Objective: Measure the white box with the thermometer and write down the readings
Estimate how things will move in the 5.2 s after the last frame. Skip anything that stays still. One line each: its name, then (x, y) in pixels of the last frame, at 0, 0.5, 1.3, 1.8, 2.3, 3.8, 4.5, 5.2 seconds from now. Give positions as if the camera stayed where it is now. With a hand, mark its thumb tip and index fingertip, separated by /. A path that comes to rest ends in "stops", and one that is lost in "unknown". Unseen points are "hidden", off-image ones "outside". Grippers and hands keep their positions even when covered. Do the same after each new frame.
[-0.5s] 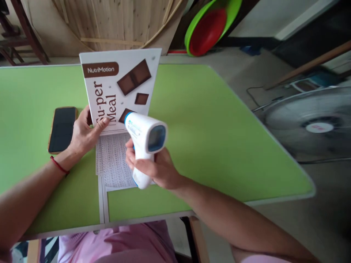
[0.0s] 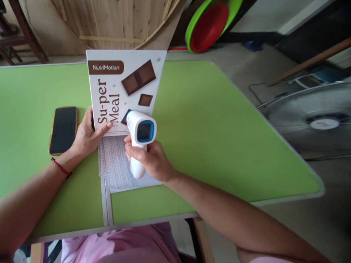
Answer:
white Super Meal box: (124, 91) (123, 90) (112, 87) (104, 84) (110, 87) (120, 105) stops
white and blue infrared thermometer: (139, 139) (138, 137) (164, 126) (171, 123) (165, 123) (162, 133) stops
black pen: (152, 150) (152, 150) (152, 150) (152, 150) (152, 150) hidden (178, 174) (194, 190)
right hand: (125, 148)/(126, 146) (125, 147)/(127, 146) (148, 137)/(155, 136) (155, 133)/(164, 134) (154, 131)/(166, 130) unknown

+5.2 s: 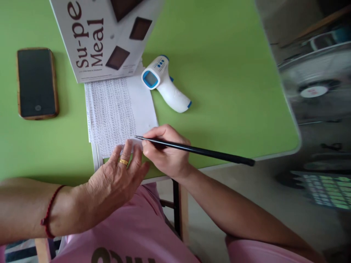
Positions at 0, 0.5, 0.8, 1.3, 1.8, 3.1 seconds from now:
black pen: (195, 150) (185, 153) (185, 155) (188, 154) (190, 153) (197, 151)
right hand: (142, 142)/(145, 142) (139, 141)/(142, 146) (139, 141)/(141, 147) (139, 140)/(143, 146) (141, 140)/(146, 147) (146, 139)/(151, 146)

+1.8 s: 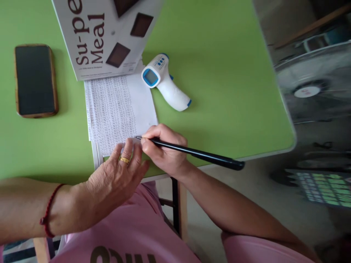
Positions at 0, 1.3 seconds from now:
black pen: (190, 151) (198, 149)

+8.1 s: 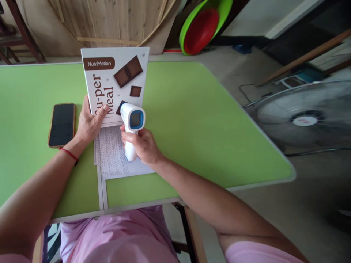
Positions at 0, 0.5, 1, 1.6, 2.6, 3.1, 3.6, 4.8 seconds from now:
white Super Meal box: (114, 86) (114, 86) (114, 87) (114, 87) (114, 88) (114, 79) (110, 87) (110, 87)
white and blue infrared thermometer: (132, 126) (131, 127) (131, 128) (131, 128) (154, 117) (160, 119) (148, 123) (149, 120)
left hand: (109, 106)/(101, 98) (109, 107)/(101, 98) (109, 107)/(100, 99) (110, 105)/(100, 99) (105, 109)/(98, 103) (106, 105)/(95, 92) unknown
right hand: (121, 133)/(122, 134) (119, 135)/(121, 132) (119, 136)/(121, 133) (118, 136)/(121, 133) (144, 127)/(151, 126) (152, 127)/(162, 128) (146, 132)/(152, 130) (147, 129)/(152, 124)

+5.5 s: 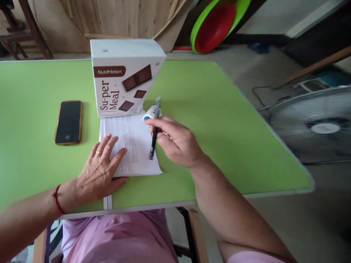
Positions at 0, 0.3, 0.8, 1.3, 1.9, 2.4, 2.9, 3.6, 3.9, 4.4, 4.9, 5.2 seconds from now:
black pen: (155, 131) (174, 141) (162, 147) (159, 145) (153, 148) (156, 144) (166, 156) (180, 169) (178, 171) stops
handwritten paper sheets: (129, 145) (127, 146) (129, 144) (128, 146) (127, 144) (124, 137) stops
left hand: (124, 177)/(126, 150) (117, 156)/(106, 123) (97, 140)/(92, 119) (116, 159)/(108, 124) (126, 177)/(118, 145) (121, 171)/(118, 143) (123, 171)/(127, 168) (142, 219)/(138, 172) (139, 216)/(139, 171) (140, 213)/(139, 171) stops
right hand: (155, 134)/(141, 125) (163, 134)/(159, 134) (153, 142)/(152, 142) (146, 146)/(150, 143) (143, 148)/(144, 147) (143, 145)/(145, 143) (152, 153)/(144, 141) (142, 162)/(147, 165) (140, 162)/(145, 167) stops

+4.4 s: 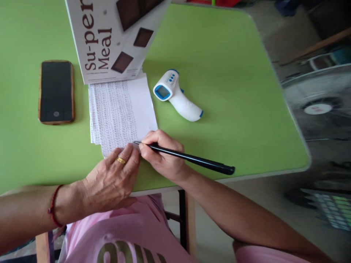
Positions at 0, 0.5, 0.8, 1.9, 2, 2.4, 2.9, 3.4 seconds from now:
black pen: (185, 156) (189, 155) (187, 155) (188, 154) (189, 154) (192, 152) (196, 152) (191, 152)
right hand: (140, 144)/(147, 151) (141, 144)/(149, 151) (141, 144)/(149, 151) (143, 143)/(151, 151) (143, 143)/(151, 150) (146, 141)/(153, 148) (148, 141)/(155, 149) (145, 141)/(151, 148)

